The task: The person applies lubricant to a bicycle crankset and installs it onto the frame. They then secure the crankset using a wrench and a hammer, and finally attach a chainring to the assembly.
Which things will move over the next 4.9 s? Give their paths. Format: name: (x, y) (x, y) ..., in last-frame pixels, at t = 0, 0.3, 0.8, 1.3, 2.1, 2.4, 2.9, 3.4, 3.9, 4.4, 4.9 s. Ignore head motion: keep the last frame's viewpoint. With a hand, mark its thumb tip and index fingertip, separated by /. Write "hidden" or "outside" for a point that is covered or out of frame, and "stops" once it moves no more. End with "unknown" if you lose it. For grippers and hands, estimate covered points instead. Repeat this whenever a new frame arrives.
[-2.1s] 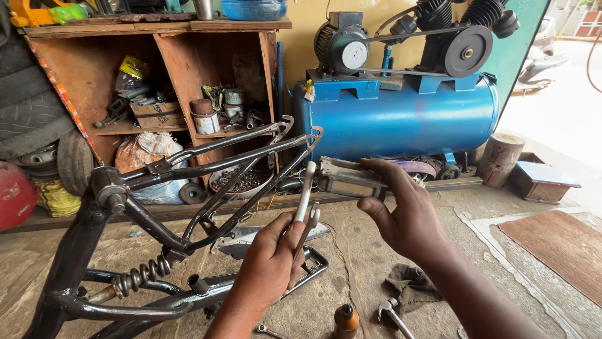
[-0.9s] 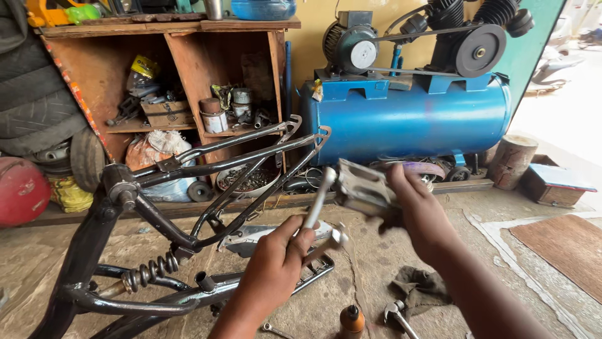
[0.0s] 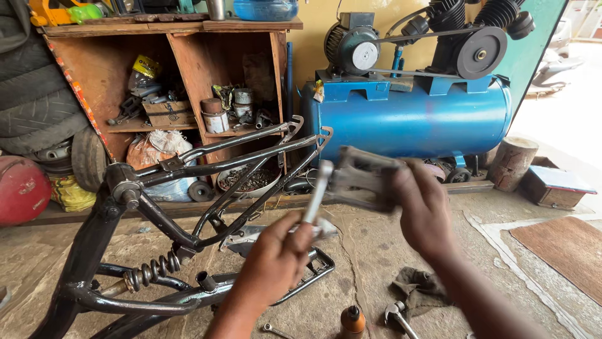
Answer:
grey metal bicycle pedal: (367, 180) (360, 180) (370, 197) (351, 184) (341, 187) (339, 193) (340, 198) (314, 220) (284, 251) (290, 255) (315, 232)
long silver wrench: (311, 209) (305, 208) (317, 220) (300, 213) (287, 237) (286, 242) (308, 248) (315, 291) (293, 317) (298, 313) (321, 294)
short silver wrench: (317, 234) (304, 237) (320, 238) (297, 235) (273, 249) (275, 249) (280, 234) (284, 218) (277, 266) (277, 269) (297, 237)
orange oil bottle with black nozzle: (353, 322) (353, 322) (353, 322) (353, 322) (353, 322) (353, 322) (353, 322) (353, 322) (353, 322) (345, 309) (341, 191)
left hand: (307, 226)/(321, 231) (302, 224)/(318, 229) (313, 237)/(329, 243) (294, 226)/(312, 228) (284, 229)/(306, 240) (282, 234)/(303, 249) (323, 290)/(302, 275) (323, 251)/(292, 212) (287, 268)/(268, 239) (285, 275)/(273, 248) (321, 248)/(311, 242)
right hand: (397, 173)/(390, 168) (378, 224)/(398, 149) (405, 168)/(378, 198) (372, 205)/(386, 158) (346, 206)/(363, 166) (346, 213)/(358, 173) (332, 210)/(342, 187) (315, 237)/(322, 207) (371, 301)/(376, 277) (349, 337)/(366, 314) (374, 211)/(383, 172)

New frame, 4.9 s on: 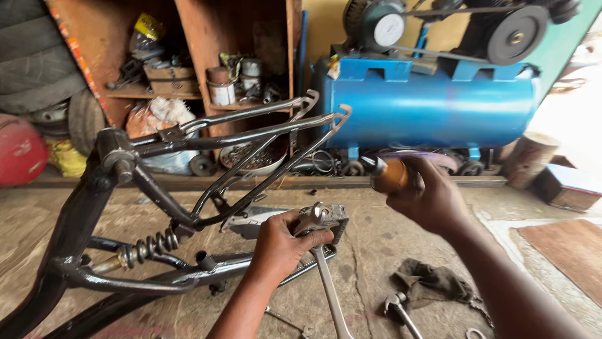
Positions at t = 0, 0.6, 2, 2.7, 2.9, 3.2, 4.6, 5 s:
orange oil bottle with black nozzle: (392, 176) (385, 180) (387, 173) (388, 169) (386, 167) (387, 164) stops
right hand: (392, 200)/(406, 158) (402, 190)/(375, 146) (400, 184)/(361, 140) (400, 180)/(366, 137) (401, 181)/(364, 138) (399, 179)/(368, 135) (402, 177)/(373, 135) (399, 177)/(373, 134)

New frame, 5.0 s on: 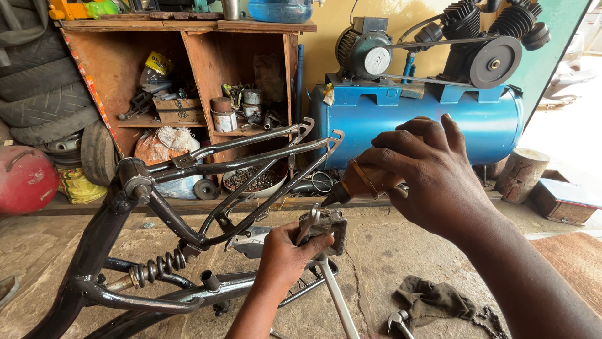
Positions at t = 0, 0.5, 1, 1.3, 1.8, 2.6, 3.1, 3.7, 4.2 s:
right hand: (388, 193)/(363, 157) (389, 193)/(362, 157) (390, 196)/(359, 158) (390, 195)/(359, 157) (388, 196)/(357, 158) (383, 201)/(355, 162) (384, 209)/(359, 165) (398, 206)/(367, 154) (397, 200)/(369, 156)

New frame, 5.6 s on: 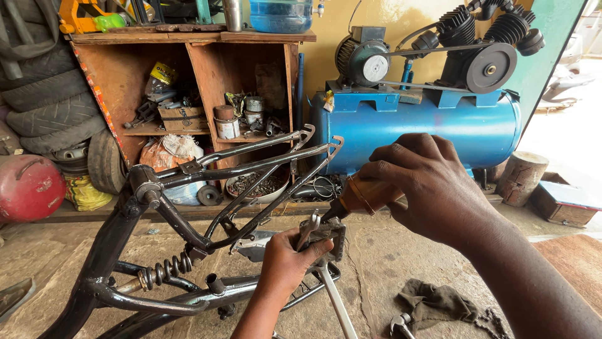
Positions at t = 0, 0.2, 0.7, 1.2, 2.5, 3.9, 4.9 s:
grey metal bicycle pedal: (328, 236) (329, 236) (334, 230) (340, 240) (354, 203) (378, 227) (343, 211)
long silver wrench: (336, 299) (336, 300) (347, 311) (355, 306) (346, 285) (326, 287) (300, 248)
short silver wrench: (306, 233) (306, 233) (315, 228) (319, 246) (246, 244) (316, 256) (296, 236)
orange oil bottle with black nozzle: (365, 195) (366, 196) (386, 228) (440, 304) outside stops
left hand: (332, 245)/(322, 247) (333, 245)/(321, 249) (340, 244)/(327, 237) (344, 256)/(333, 254) (271, 241)/(287, 246) (327, 274)/(339, 291) (305, 245)/(301, 260)
right hand: (393, 211)/(359, 166) (391, 214)/(359, 169) (390, 248)/(383, 211) (432, 308)/(446, 293) (368, 209)/(371, 184) (381, 260)/(357, 201) (373, 211)/(366, 209)

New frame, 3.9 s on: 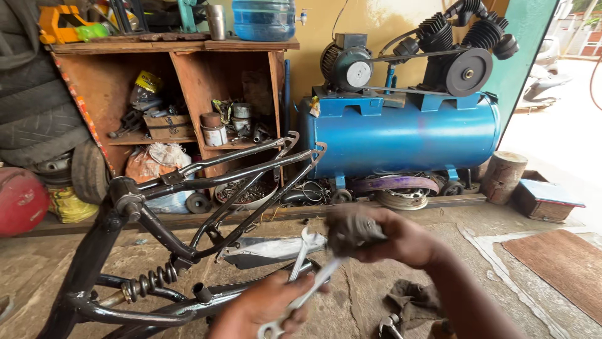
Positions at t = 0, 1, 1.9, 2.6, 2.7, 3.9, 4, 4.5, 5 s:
grey metal bicycle pedal: (356, 232) (323, 217) (324, 220) (325, 215) (322, 210) (316, 205) (317, 205) (319, 208) (323, 221)
long silver wrench: (309, 292) (283, 255) (288, 243) (283, 236) (275, 234) (271, 232) (268, 232) (268, 231) (276, 237)
short silver wrench: (298, 262) (279, 244) (277, 244) (270, 241) (267, 240) (262, 237) (261, 238) stops
left hand: (310, 280)/(322, 296) (287, 252)/(284, 267) (285, 250)/(283, 263) (281, 246)/(282, 254) (276, 246)/(277, 248) (270, 243)/(272, 247) (268, 242)/(269, 239) (268, 242)/(269, 232) (272, 248)/(269, 269)
right hand: (358, 264)/(335, 207) (351, 216)/(345, 214) (351, 225)/(339, 206) (351, 213)/(346, 194) (361, 203)/(345, 209) (348, 219)/(346, 183) (343, 217)/(338, 201) (349, 222)/(338, 207) (345, 235)/(337, 208)

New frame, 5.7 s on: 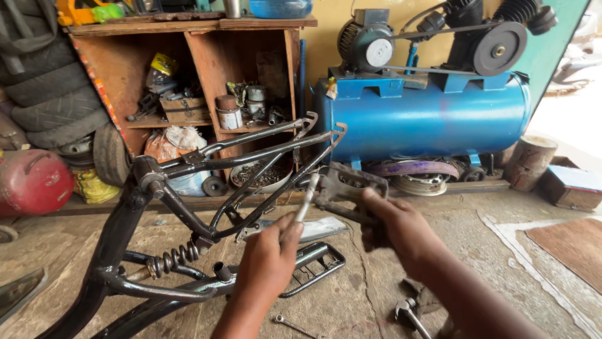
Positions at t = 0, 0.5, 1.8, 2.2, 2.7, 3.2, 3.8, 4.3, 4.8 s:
grey metal bicycle pedal: (352, 193) (348, 197) (357, 204) (359, 202) (353, 199) (352, 219) (347, 218) (356, 219) (359, 214)
long silver wrench: (301, 213) (293, 220) (309, 222) (306, 222) (303, 219) (311, 241) (312, 243) (316, 238) (317, 236)
short silver wrench: (290, 226) (281, 221) (298, 227) (293, 222) (292, 223) (296, 240) (298, 241) (303, 236) (304, 235)
left hand: (299, 228)/(297, 228) (293, 226)/(292, 231) (307, 230)/(304, 245) (301, 228)/(295, 238) (299, 227)/(294, 237) (309, 249)/(307, 263) (311, 249)/(311, 263) (313, 247)/(311, 261) (315, 245)/(309, 263)
right hand: (363, 197)/(358, 206) (364, 216)/(362, 207) (371, 224)/(379, 176) (369, 215)/(371, 201) (377, 212)/(366, 208) (390, 208)/(386, 220) (381, 207)/(373, 224) (388, 225)/(380, 193) (373, 231)/(373, 206)

